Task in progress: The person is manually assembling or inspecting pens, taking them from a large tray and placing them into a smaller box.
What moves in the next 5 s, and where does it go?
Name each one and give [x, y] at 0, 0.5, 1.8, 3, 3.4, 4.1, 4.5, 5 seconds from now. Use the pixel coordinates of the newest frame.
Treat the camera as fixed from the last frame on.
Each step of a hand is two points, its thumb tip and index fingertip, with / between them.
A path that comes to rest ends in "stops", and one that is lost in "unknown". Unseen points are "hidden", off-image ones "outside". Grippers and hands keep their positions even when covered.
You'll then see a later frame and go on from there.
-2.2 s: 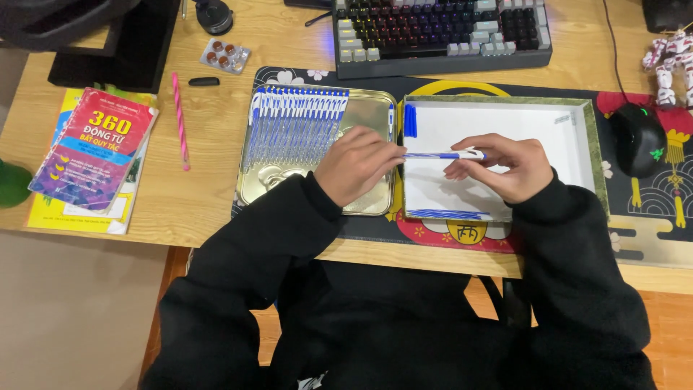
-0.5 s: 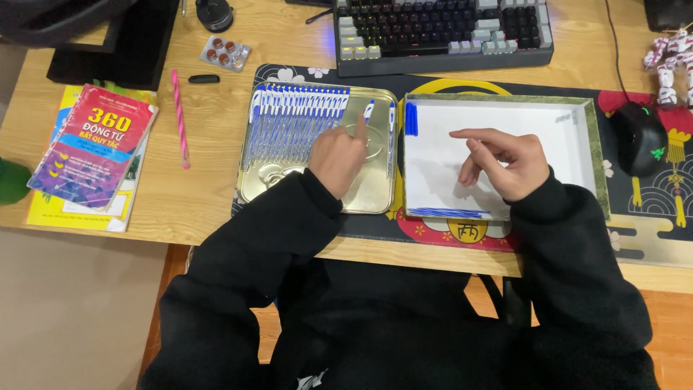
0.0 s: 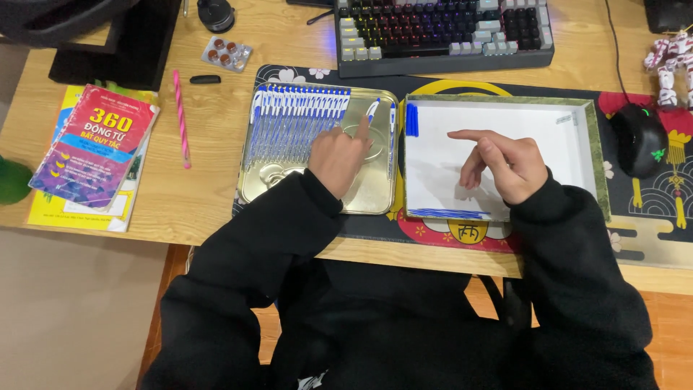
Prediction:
blue and white pen: [366, 121] [355, 119] [348, 118] stops
clear pen barrel with white clip: hidden hidden hidden [514, 215] [525, 206] [522, 176] [494, 153] [449, 178]
left hand: [369, 144]/[363, 119] [348, 142]/[354, 117] [354, 138]/[348, 118] [379, 141]/[368, 117] [377, 141]/[371, 114] [376, 140]/[375, 116] [386, 146]/[396, 126] [416, 179]/[422, 155]
right hand: [483, 140]/[453, 137] [476, 145]/[450, 146] [464, 150]/[445, 156] [504, 215]/[490, 198] [527, 205]/[516, 192] [519, 185]/[515, 176] [487, 159]/[494, 141] [450, 178]/[440, 168]

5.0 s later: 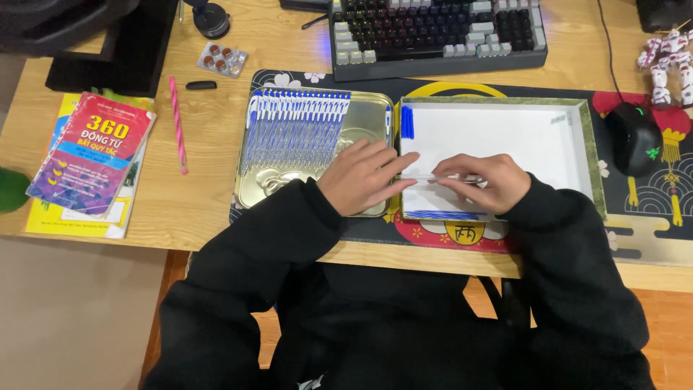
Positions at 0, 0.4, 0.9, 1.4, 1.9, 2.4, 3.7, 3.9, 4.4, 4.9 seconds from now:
clear pen barrel with white clip: [444, 179] [443, 180] [437, 163] [437, 161] [437, 160] [435, 160] [436, 150] [438, 150] stops
small metal spring: [561, 117] [561, 117] hidden hidden hidden [541, 121] [487, 148] [477, 145] [483, 148] hidden
left hand: [412, 180]/[417, 156] [413, 180]/[420, 169] [398, 164]/[411, 153] stops
right hand: [445, 178]/[435, 169] [440, 183]/[430, 170] [558, 124]/[565, 123] [542, 129]/[558, 132] [525, 135]/[550, 124] [526, 141]/[540, 125] [494, 146]/[492, 144] [484, 147]/[481, 147] [491, 142]/[488, 142] [462, 191]/[457, 133]

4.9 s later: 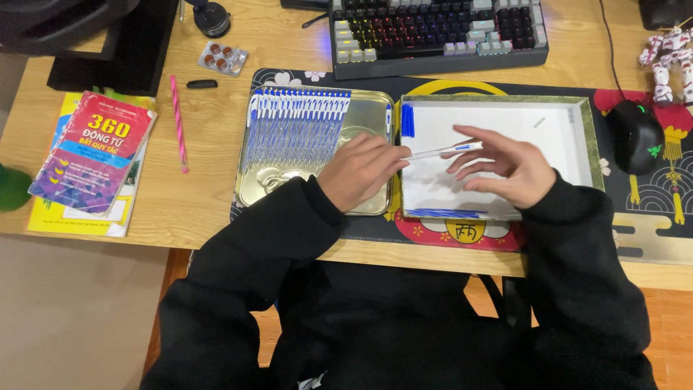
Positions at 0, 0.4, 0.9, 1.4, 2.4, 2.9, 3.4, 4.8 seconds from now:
blue ink refill: hidden hidden hidden hidden [443, 208] [461, 176] [502, 158] [501, 135]
right hand: [462, 189]/[457, 131] [441, 230]/[436, 208] [441, 227]/[436, 215] [444, 219]/[438, 215] [444, 209]/[435, 205] [471, 173]/[454, 179] [518, 209]/[485, 142] [442, 175]/[435, 157]

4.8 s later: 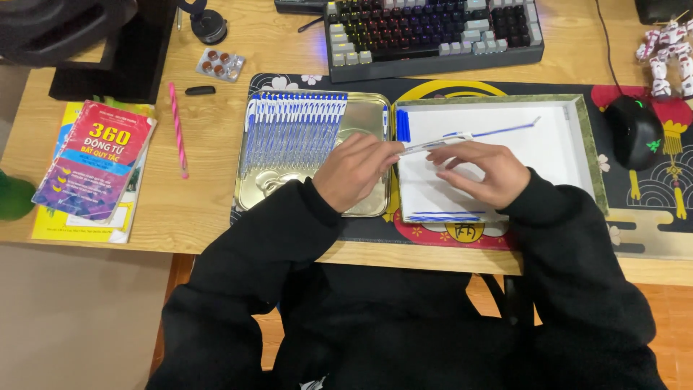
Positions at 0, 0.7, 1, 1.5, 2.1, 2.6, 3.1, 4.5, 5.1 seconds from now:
blue ink refill: [496, 132] [422, 142] hidden hidden hidden hidden hidden hidden hidden
blue pen plunger: [407, 126] [415, 121] [412, 122] [417, 122] [428, 129] [454, 153] hidden [482, 147] [477, 151]
right hand: [439, 174]/[432, 156] [424, 158]/[414, 143] [423, 162]/[408, 147] [424, 166]/[414, 143] [439, 155]/[438, 151] [450, 158]/[454, 153] [452, 138]/[452, 144] [462, 152]/[466, 145] [454, 157]/[445, 147]

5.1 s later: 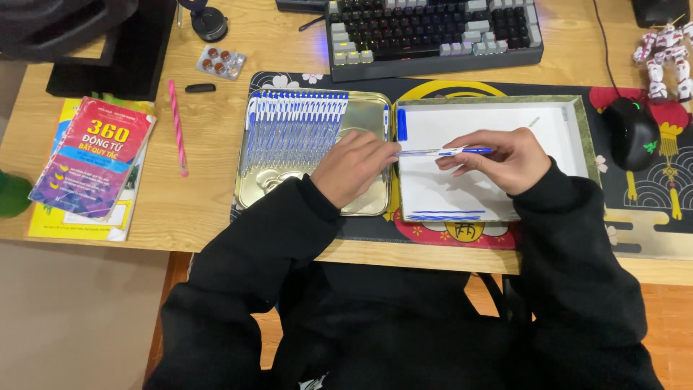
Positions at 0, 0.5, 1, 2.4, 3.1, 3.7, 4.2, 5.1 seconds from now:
clear pen barrel with white clip: [430, 153] [434, 155] [431, 164] [404, 142] [356, 124] [347, 122] [343, 119] [342, 112]
blue pen plunger: [479, 151] [481, 158] [459, 168] hidden hidden hidden hidden hidden
left hand: [393, 160]/[400, 153] [397, 161]/[403, 153] [398, 164]/[402, 158] [395, 162]/[411, 132] [354, 148]/[351, 120] [348, 146]/[350, 121] [359, 137]/[349, 129] [393, 155]/[391, 144]
right hand: [455, 157]/[447, 147] [475, 164]/[445, 148] [466, 172]/[448, 161] [447, 144]/[439, 126] [452, 142]/[442, 136] [451, 139]/[440, 142] [442, 147]/[434, 145] [442, 151]/[436, 149]

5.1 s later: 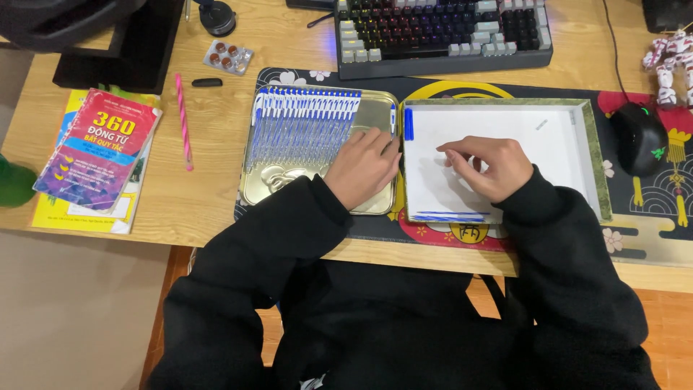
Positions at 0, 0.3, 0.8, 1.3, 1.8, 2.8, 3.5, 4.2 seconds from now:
blue and white pen: [393, 132] [391, 130] [368, 119] [360, 115] [362, 113] stops
left hand: [399, 155]/[397, 144] [397, 153]/[392, 140] [386, 150]/[375, 138] [372, 140]/[359, 130] [369, 141]/[366, 123] [371, 139]/[367, 128] [375, 146]/[370, 134] [373, 145]/[370, 134]
right hand: [449, 152]/[442, 150] [449, 151]/[443, 149] [447, 156]/[441, 152] [445, 158]/[439, 152] [445, 159]/[439, 155] [527, 202]/[519, 199] [537, 221]/[521, 206] [535, 229]/[510, 211]

